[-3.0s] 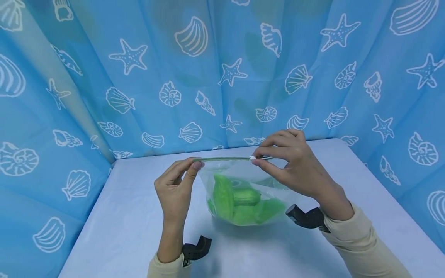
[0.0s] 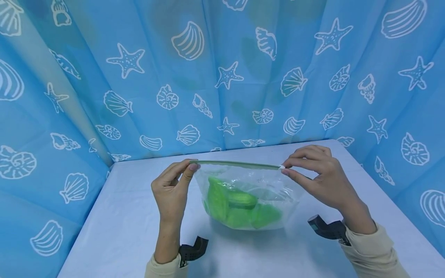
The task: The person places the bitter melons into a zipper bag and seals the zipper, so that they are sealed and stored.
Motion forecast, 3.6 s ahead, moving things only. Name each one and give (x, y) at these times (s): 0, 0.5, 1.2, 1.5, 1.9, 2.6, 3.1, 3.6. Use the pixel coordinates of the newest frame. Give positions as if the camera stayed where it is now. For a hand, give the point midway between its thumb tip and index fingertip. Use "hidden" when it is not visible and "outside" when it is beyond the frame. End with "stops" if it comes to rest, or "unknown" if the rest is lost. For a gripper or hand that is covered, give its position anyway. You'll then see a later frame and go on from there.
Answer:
right hand: (286, 170) (291, 173) (298, 176) (301, 178) (307, 179) (292, 184) unknown

